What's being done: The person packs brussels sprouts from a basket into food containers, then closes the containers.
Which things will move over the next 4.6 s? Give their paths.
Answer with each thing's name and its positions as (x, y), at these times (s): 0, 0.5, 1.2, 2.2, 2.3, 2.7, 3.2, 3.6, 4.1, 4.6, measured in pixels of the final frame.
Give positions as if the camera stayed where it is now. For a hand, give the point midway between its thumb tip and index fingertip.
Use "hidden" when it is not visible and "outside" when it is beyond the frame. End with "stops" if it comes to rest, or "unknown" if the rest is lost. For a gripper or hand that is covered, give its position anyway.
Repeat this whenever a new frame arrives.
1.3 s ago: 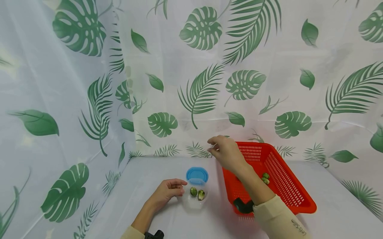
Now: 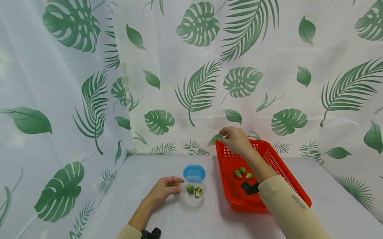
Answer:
right hand: (225, 136) (229, 140) (234, 145) (237, 157) (237, 158) (237, 159) (237, 162) (239, 166) (239, 168) (240, 171)

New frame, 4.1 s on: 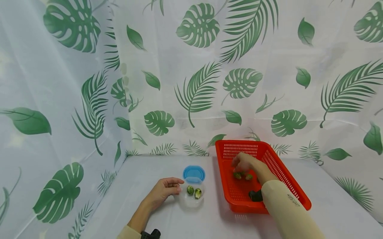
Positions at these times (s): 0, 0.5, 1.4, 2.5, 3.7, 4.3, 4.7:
green brussels sprout: (238, 175) (238, 175) (237, 177) (238, 177) (232, 161) (225, 149) (221, 145)
right hand: (239, 169) (239, 172) (241, 175) (241, 177) (235, 159) (228, 149) (225, 147)

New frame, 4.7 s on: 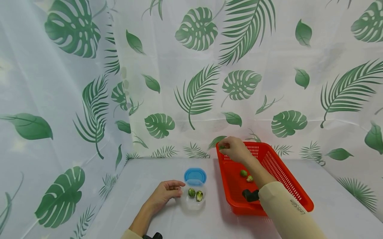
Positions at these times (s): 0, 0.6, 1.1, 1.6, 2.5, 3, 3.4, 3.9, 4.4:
green brussels sprout: (221, 147) (215, 147) (211, 149) (209, 151) (203, 164) (201, 170) (199, 175) (197, 180) (197, 186)
right hand: (225, 149) (218, 148) (214, 150) (211, 152) (207, 163) (205, 169) (203, 174) (202, 180) (201, 184)

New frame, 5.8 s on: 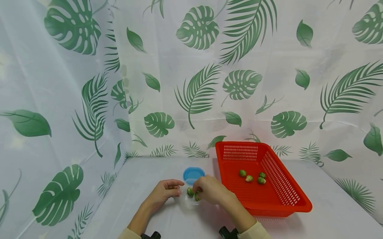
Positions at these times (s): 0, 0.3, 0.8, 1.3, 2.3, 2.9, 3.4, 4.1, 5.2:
green brussels sprout: (196, 195) (197, 197) (197, 197) (197, 197) (189, 199) stops
right hand: (201, 196) (201, 195) (201, 194) (200, 194) (201, 189) (202, 175) (202, 165) (203, 152) (226, 142)

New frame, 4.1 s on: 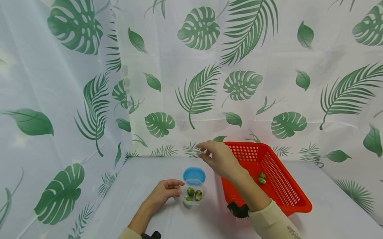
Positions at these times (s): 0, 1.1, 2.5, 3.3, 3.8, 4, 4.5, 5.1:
right hand: (203, 152) (226, 142) (237, 151) (238, 158) (242, 164) (243, 165) (245, 169) (246, 172)

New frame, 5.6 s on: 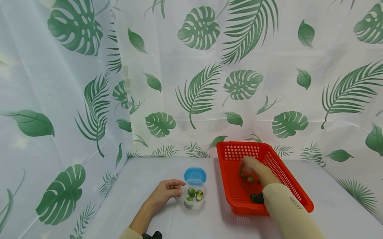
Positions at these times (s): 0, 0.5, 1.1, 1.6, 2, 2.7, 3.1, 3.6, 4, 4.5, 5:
green brussels sprout: (243, 174) (242, 174) (241, 175) (241, 172) (240, 165) (236, 155) (232, 150) (223, 143) (215, 141) (207, 144) (201, 150)
right hand: (247, 173) (246, 174) (245, 175) (244, 172) (243, 165) (239, 154) (237, 150) (229, 143) (221, 141) (213, 144) (208, 150)

